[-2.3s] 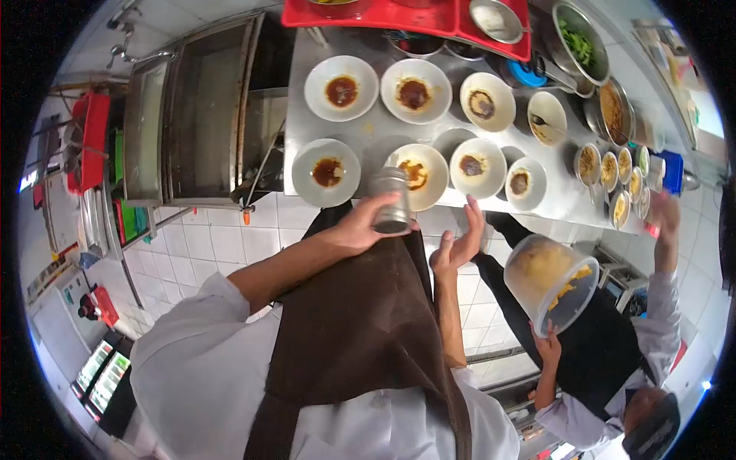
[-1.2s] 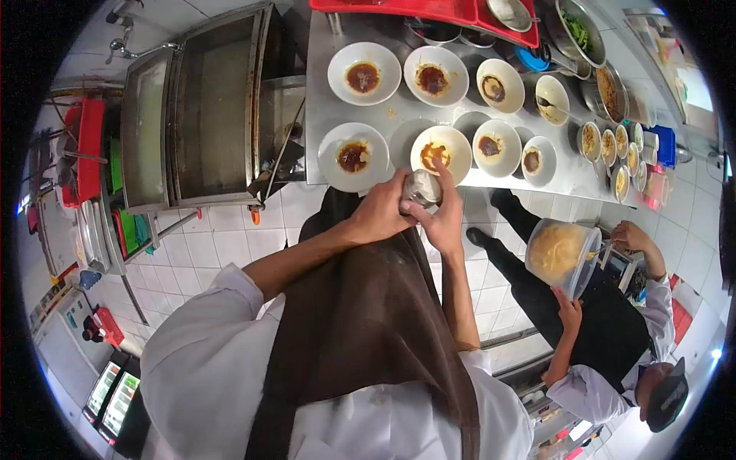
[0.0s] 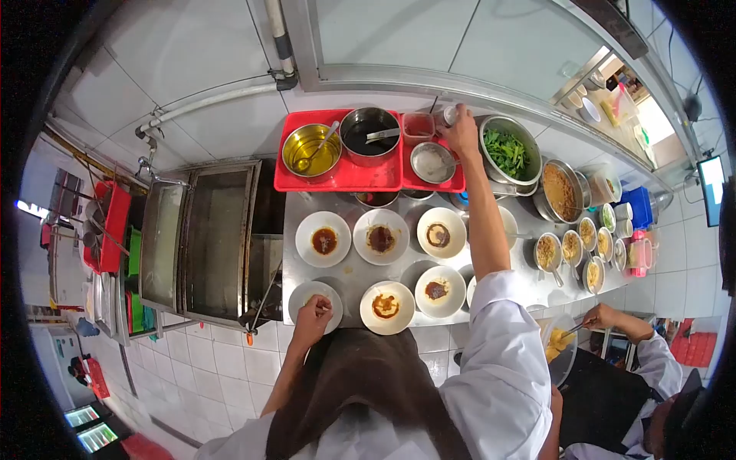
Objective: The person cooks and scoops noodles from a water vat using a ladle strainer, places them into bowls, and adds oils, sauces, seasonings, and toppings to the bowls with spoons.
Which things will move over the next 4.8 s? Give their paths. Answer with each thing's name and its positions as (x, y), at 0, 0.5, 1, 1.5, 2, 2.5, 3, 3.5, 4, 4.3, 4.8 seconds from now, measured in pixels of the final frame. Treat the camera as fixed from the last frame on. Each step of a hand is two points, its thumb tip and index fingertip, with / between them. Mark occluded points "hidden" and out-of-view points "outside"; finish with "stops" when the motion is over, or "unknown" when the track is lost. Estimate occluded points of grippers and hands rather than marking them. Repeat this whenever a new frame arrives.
small clear plastic sauce container: (417, 127) (417, 127) (426, 122) (365, 220) (307, 242) (302, 229) (335, 228) (426, 220) (456, 257) (438, 268) (371, 287)
small metal sauce spoon: (432, 108) (432, 108) (430, 106) (370, 228) (309, 246) (319, 238) (344, 236) (460, 232) (460, 267) (466, 290) (377, 301)
left hand: (331, 311)/(327, 303) (316, 302)/(312, 295) (319, 299)/(317, 291) (342, 218)/(347, 203) (292, 241)/(293, 229) (287, 228)/(282, 218) (324, 226)/(318, 213) (421, 217)/(413, 204) (448, 256)/(447, 237) (433, 265)/(430, 249) (359, 284)/(356, 266)
right hand: (439, 124)/(457, 105) (427, 129)/(435, 129) (441, 122)/(449, 121) (387, 213)/(389, 207) (322, 245)/(323, 238) (333, 238)/(334, 236) (363, 238)/(363, 237) (466, 242)/(466, 240) (469, 268)/(469, 268) (472, 299)/(471, 300) (388, 306)/(389, 305)

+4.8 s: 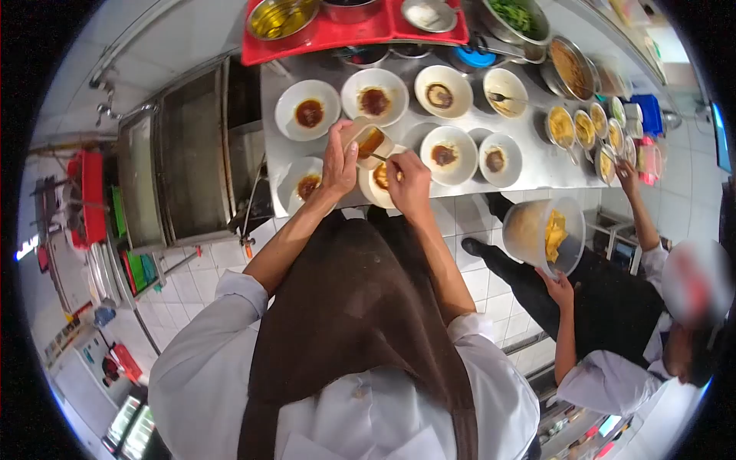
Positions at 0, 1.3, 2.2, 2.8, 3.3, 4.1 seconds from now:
small clear plastic sauce container: (369, 145) (361, 100) outside outside stops
small metal sauce spoon: (378, 156) (361, 107) (390, 8) outside hidden hidden
left hand: (354, 142)/(348, 123) (340, 90)/(339, 80) (245, 188)/(240, 182) (234, 192)/(237, 181) (334, 182)/(353, 180) (388, 272)/(381, 266)
right hand: (393, 165)/(393, 163) (378, 102)/(390, 97) outside outside/(404, 1) (399, 193)/(423, 176) (426, 302)/(426, 299)

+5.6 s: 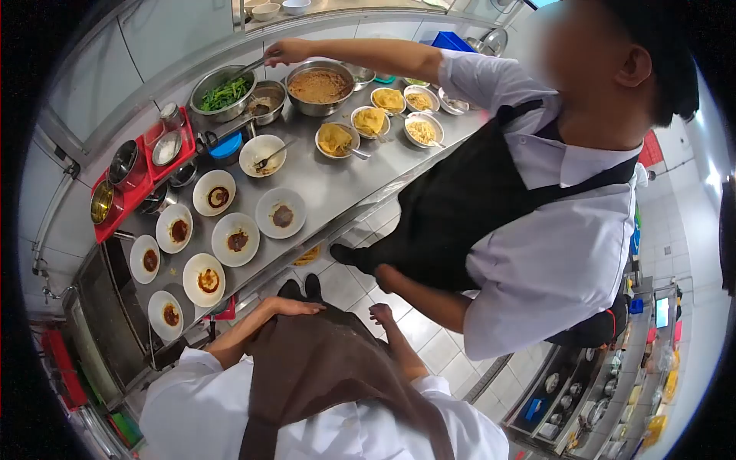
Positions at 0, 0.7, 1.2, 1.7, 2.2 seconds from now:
left hand: (313, 312)/(320, 306) (363, 340)/(360, 340) (473, 345)/(471, 340) (513, 353)/(506, 349) (529, 346)/(517, 343)
right hand: (368, 309)/(368, 311) (405, 311)/(405, 314) (470, 361)/(466, 363) (477, 385)/(472, 384) (498, 379)/(495, 381)

